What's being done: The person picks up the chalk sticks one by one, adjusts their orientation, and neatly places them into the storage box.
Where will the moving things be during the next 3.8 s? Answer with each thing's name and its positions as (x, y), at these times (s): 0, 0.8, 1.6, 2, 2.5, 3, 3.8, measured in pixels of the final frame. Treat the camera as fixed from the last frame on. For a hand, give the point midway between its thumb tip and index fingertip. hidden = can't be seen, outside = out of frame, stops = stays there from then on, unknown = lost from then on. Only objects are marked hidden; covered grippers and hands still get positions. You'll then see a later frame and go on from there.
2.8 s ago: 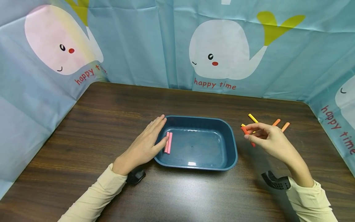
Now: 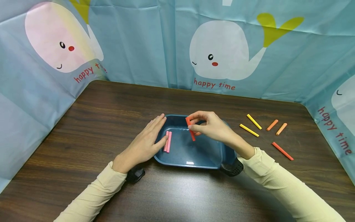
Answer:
red chalk stick: (191, 129) (181, 134) (178, 140) (175, 143) stops
right hand: (185, 124) (175, 129) (172, 137) (170, 138) (170, 136) (174, 132) (187, 126)

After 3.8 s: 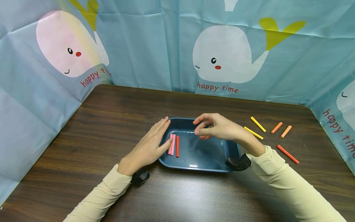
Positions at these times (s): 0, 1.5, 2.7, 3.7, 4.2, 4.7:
right hand: (192, 129) (237, 131) (258, 142) (272, 147) (278, 150) (281, 150)

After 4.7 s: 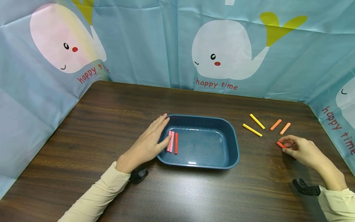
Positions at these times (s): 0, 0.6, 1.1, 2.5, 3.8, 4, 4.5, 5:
red chalk stick: (286, 149) (283, 148) (275, 146) (250, 136) (215, 127) (211, 125) (204, 124) (197, 124)
right hand: (280, 147) (275, 146) (268, 142) (246, 130) (210, 121) (206, 120) (198, 119) (191, 120)

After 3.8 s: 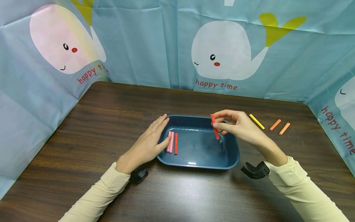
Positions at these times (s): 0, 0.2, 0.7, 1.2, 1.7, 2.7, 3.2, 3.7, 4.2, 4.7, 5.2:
red chalk stick: (215, 127) (211, 126) (204, 125) (197, 125) (189, 130) (181, 140) (180, 143) stops
right hand: (209, 121) (206, 120) (198, 119) (191, 120) (183, 125) (176, 137) (177, 138) (178, 136) (183, 132) (191, 126) (202, 123)

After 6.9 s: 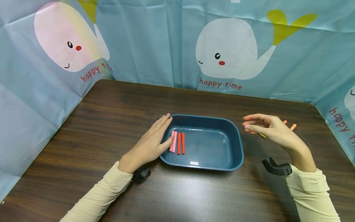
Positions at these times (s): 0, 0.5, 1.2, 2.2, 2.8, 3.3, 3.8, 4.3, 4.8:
yellow chalk stick: (257, 132) (257, 132) (256, 131) (255, 128) (250, 127) (244, 127) (232, 129) (215, 131) (207, 135)
right hand: (243, 124) (247, 126) (249, 128) (250, 127) (246, 124) (240, 124) (228, 124) (211, 127) (202, 130)

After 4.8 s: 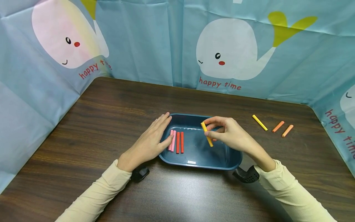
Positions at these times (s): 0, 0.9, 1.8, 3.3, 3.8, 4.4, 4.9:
yellow chalk stick: (207, 134) (194, 131) (189, 139) (186, 143) stops
right hand: (201, 129) (188, 127) (183, 135) (197, 124) (215, 114) (225, 113) (232, 115)

